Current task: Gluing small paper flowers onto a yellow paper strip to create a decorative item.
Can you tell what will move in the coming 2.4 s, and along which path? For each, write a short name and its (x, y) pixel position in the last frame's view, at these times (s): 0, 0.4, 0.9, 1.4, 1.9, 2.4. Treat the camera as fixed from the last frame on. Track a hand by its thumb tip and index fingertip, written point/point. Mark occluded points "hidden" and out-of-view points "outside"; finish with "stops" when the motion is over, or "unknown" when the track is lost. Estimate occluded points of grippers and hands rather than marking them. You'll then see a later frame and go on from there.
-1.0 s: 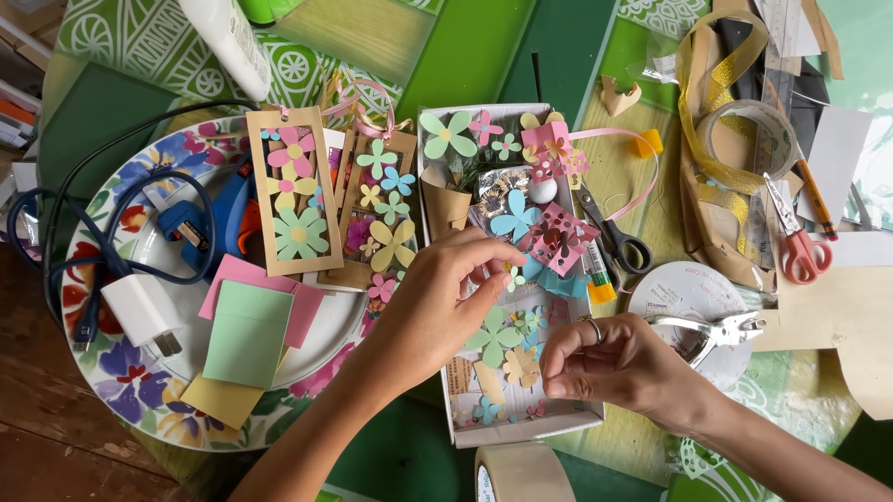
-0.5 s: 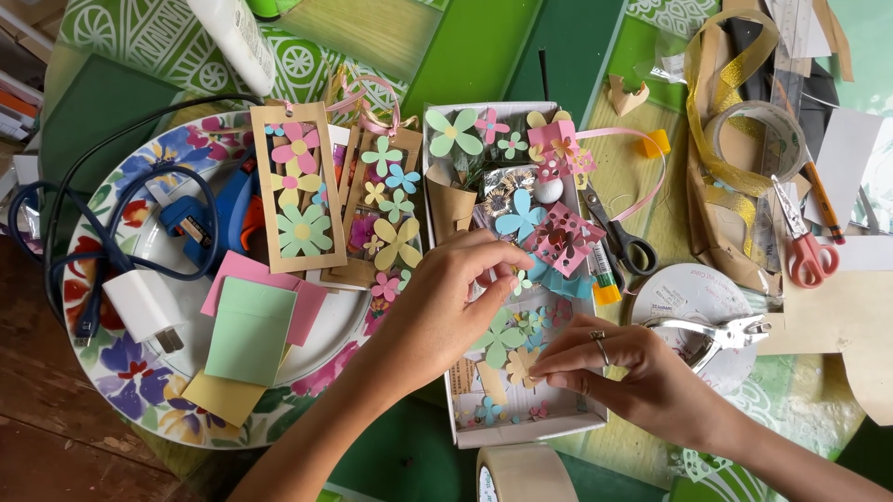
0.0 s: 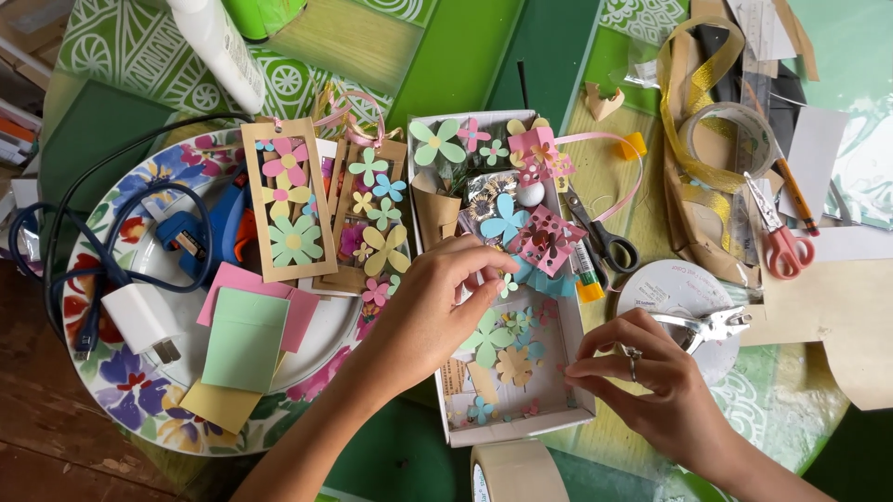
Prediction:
small light green paper flower: (507, 284) (521, 302) (587, 399) (612, 416) (590, 398) (564, 337)
left hand: (500, 280)/(520, 276) (512, 297)/(530, 291) (580, 395)/(617, 348) (612, 413)/(637, 329) (587, 392)/(615, 326) (560, 333)/(580, 305)
right hand: (570, 383)/(564, 375) (609, 386)/(607, 379) (624, 370)/(626, 352) (633, 345)/(627, 320) (614, 335)/(623, 328) (603, 254)/(598, 261)

